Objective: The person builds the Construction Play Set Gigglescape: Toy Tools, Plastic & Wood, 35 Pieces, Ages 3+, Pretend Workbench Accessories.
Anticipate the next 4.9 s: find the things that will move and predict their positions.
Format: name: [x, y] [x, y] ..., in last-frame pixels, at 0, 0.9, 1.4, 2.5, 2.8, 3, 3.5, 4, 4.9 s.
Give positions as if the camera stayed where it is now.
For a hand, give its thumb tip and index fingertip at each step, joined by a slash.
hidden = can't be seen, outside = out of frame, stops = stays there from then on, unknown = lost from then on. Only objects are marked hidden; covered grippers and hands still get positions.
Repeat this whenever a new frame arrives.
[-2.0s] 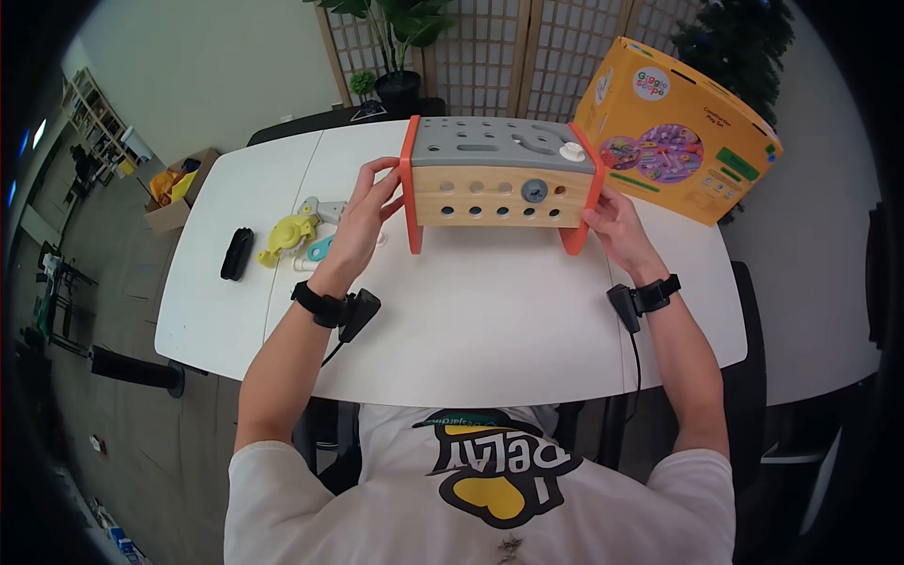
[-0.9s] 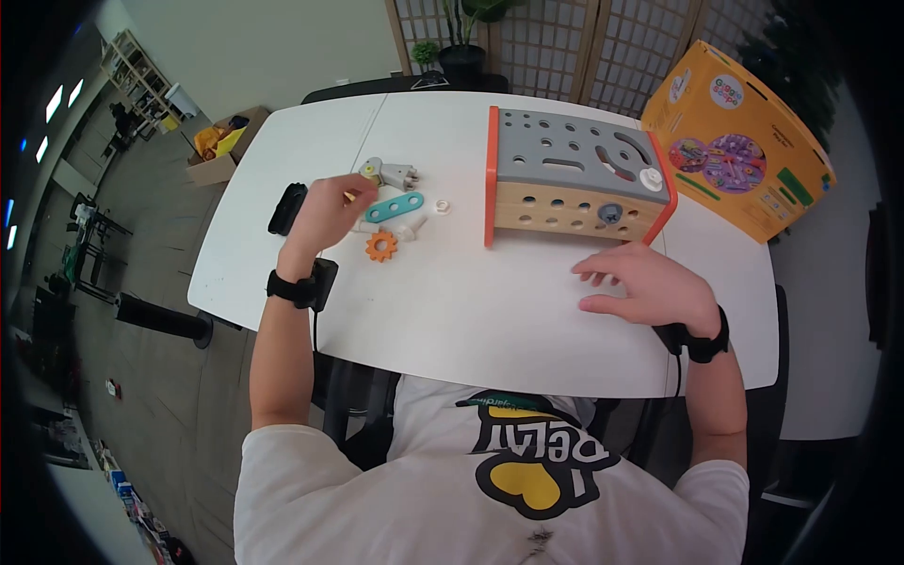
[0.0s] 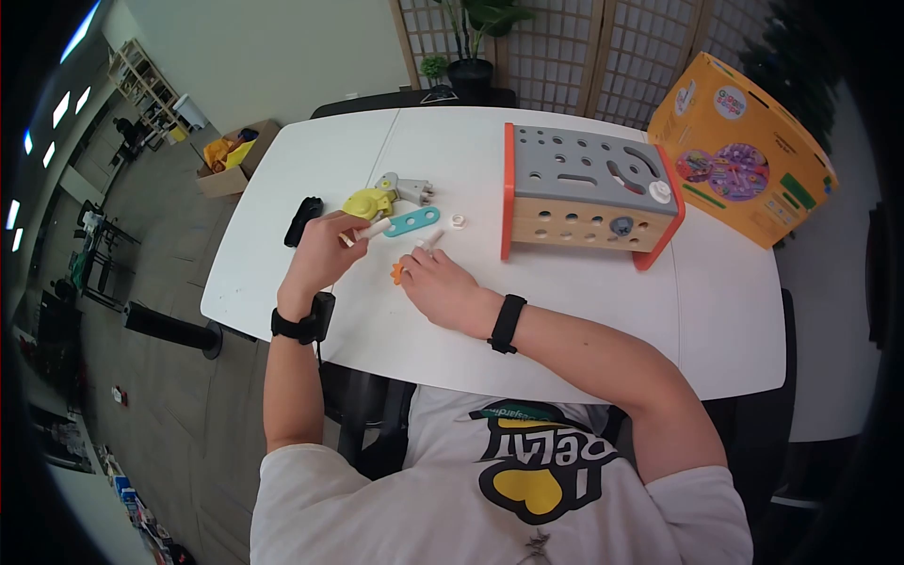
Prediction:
orange gear: [400, 273] [494, 227] [507, 234] [570, 256] [581, 253] [581, 249] [579, 226] [591, 230] [575, 223]
white toy bolt: [367, 232] [455, 225] [495, 240] [571, 242] [578, 239] [581, 235] hidden hidden [578, 232]
left hand: [364, 242]/[366, 226] [440, 242]/[439, 217] [488, 260]/[484, 219] [564, 282]/[540, 253] [563, 269]/[555, 224] [566, 262]/[578, 190] [570, 260]/[591, 190] [575, 250]/[591, 191] [469, 159]/[458, 138]
right hand: [422, 291]/[413, 278] [503, 246]/[503, 208] [520, 255]/[515, 200] [573, 272]/[574, 250] [580, 267]/[577, 246] [585, 261]/[576, 241] [587, 250]/[570, 228] [601, 236]/[587, 224] [660, 208]/[658, 184]

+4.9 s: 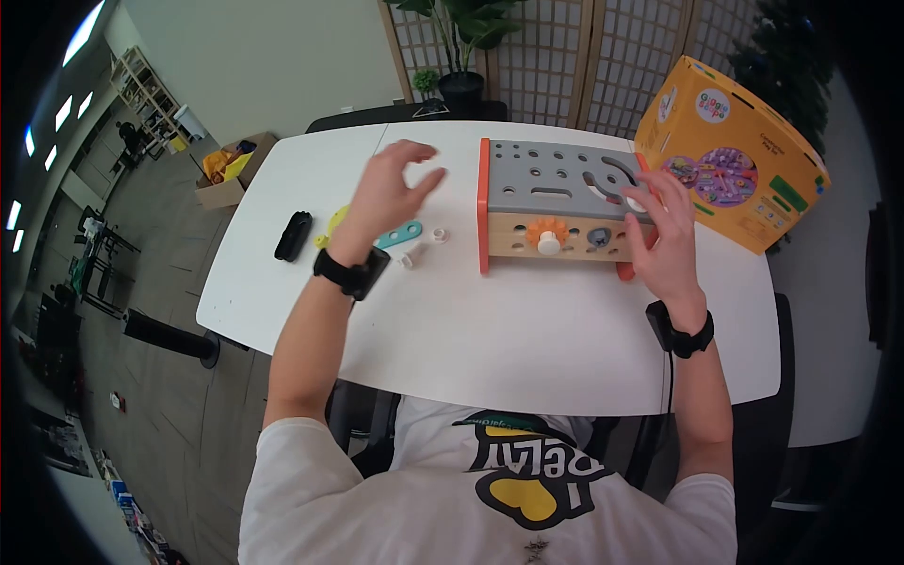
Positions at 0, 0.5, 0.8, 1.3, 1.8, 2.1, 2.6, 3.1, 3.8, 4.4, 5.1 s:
toy workbench with orange sides: [561, 203] [561, 203] [561, 203] [561, 203] [561, 203] [561, 203] [561, 203] [561, 203] [561, 203] [561, 203] [534, 207]
orange gear: [547, 234] [547, 234] [547, 234] [547, 234] [547, 234] [547, 234] [547, 234] [547, 234] [547, 234] [547, 234] [528, 237]
white toy bolt: [548, 244] [548, 244] [548, 244] [548, 244] [548, 244] [548, 244] [548, 244] [548, 244] [548, 244] [548, 244] [528, 247]
yellow and gray toy saw: [336, 223] [362, 216] [364, 214] [375, 204] [364, 211] [366, 211] [368, 174] [470, 93] [519, 113] [502, 125] [519, 118]
left hand: [443, 175]/[433, 154] [347, 256]/[336, 212] [346, 250]/[336, 211] [381, 245]/[379, 221] [412, 263]/[403, 246] [354, 246]/[335, 208] [336, 163]/[334, 146] [425, 91]/[453, 56] [493, 151]/[542, 120] [479, 152]/[497, 110] [407, 260]/[407, 246]

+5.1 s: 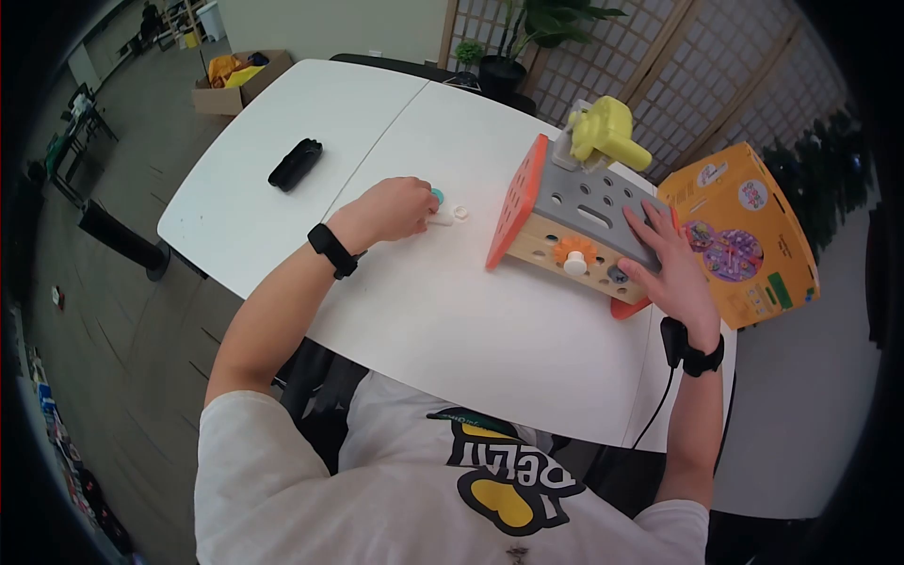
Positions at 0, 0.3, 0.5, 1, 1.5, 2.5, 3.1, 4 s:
toy workbench with orange sides: [579, 223] [571, 229] [575, 234] [576, 237] [592, 236] [588, 253] [600, 258] [610, 253]
orange gear: [575, 253] [590, 267] [597, 274] [595, 276] [597, 274] [585, 198] [598, 202] [595, 202]
white toy bolt: [575, 264] [594, 278] [602, 284] [600, 287] [600, 283] [590, 190] [603, 193] [599, 193]
white toy bolt: [438, 219] [464, 193] [494, 193] [517, 194] [525, 188] hidden [531, 234] hidden
white toy nut: [460, 213] hidden hidden hidden hidden hidden hidden [564, 245]
yellow and gray toy saw: [602, 134] [623, 159] [631, 167] [619, 170] [615, 163] [550, 143] [568, 147] [566, 146]
left hand: [420, 229]/[424, 215] [456, 208]/[460, 192] [482, 207]/[486, 192] [512, 209]/[508, 190] [519, 277]/[543, 182] [525, 192]/[513, 196] [455, 218]/[464, 213] [565, 250]/[581, 223]
right hand: [620, 268]/[630, 213] [635, 267]/[632, 216] [641, 271]/[638, 221] [639, 272]/[642, 215] [667, 272]/[656, 252] [683, 252]/[658, 247] [673, 290]/[680, 264] [578, 264]/[580, 239]

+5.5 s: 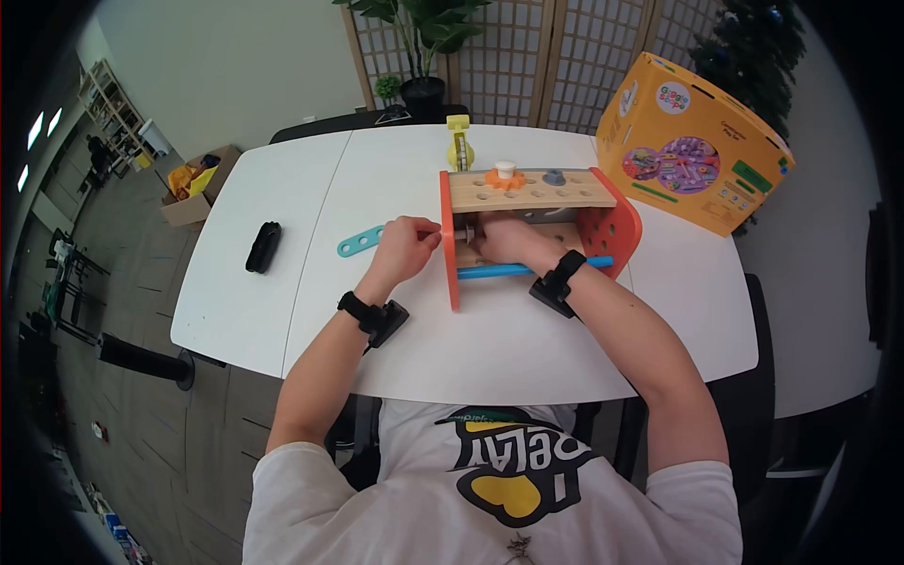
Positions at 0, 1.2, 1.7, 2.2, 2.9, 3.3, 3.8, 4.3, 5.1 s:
right hand: [475, 238]/[474, 231] [481, 246]/[478, 236] [489, 249]/[483, 241] [490, 251]/[480, 241] [479, 249]/[481, 241] [488, 247]/[477, 241] [481, 251]/[478, 246] [486, 247]/[478, 240] [475, 256]/[474, 247]

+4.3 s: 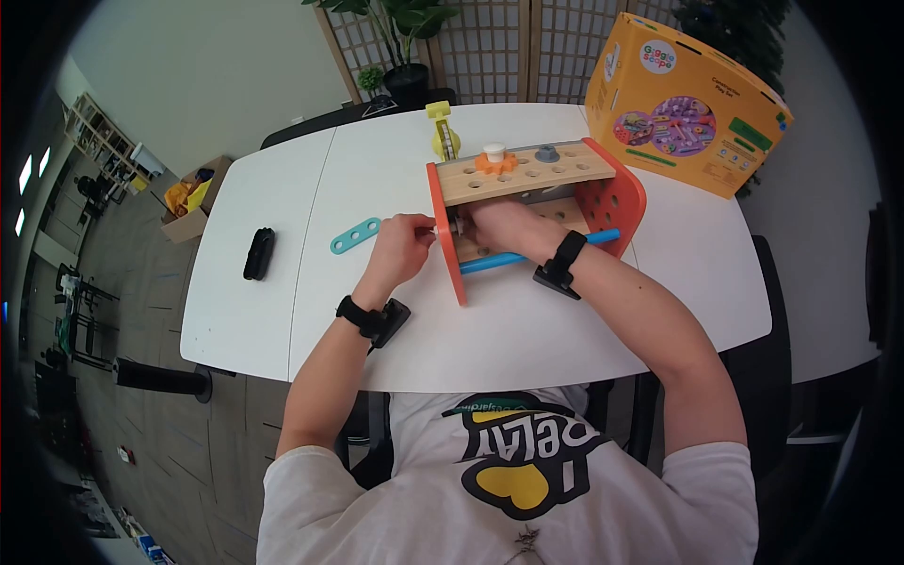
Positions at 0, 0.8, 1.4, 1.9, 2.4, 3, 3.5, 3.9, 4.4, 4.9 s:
left hand: [429, 236]/[435, 227] [429, 238]/[436, 226] [430, 237]/[435, 227] [429, 238]/[436, 226] [434, 239]/[436, 227] [434, 236]/[437, 229] [430, 236]/[437, 230] [430, 233]/[440, 228] [432, 217]/[429, 217] [430, 172]/[439, 192]
right hand: [477, 229]/[468, 223] [466, 240]/[466, 231] [476, 233]/[468, 222] [468, 236]/[463, 223] [467, 239]/[464, 228] [463, 241]/[460, 226] [459, 239]/[464, 230] [472, 232]/[464, 228] [508, 223]/[501, 207] [612, 146]/[590, 156]

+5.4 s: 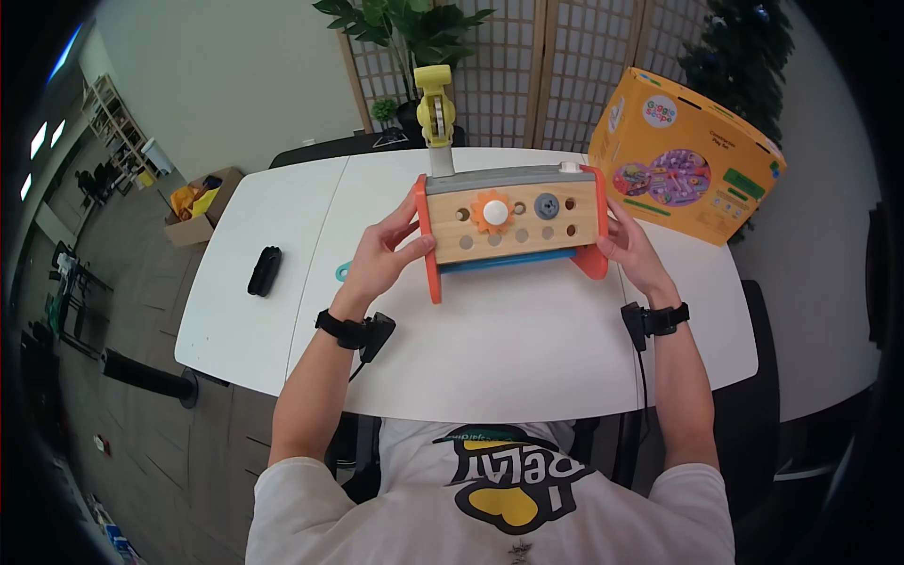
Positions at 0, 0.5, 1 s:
orange gear: [492, 212] [501, 256] [498, 258]
white toy bolt: [496, 212] [503, 264] [500, 266]
white toy bolt: [432, 230] [427, 201] [426, 202]
yellow and gray toy saw: [435, 113] [457, 153] [455, 154]
left hand: [434, 239]/[426, 193] [413, 274]/[417, 234] [339, 267]/[334, 247]
right hand: [595, 238]/[598, 192] [594, 264]/[603, 207] [597, 242]/[594, 227]

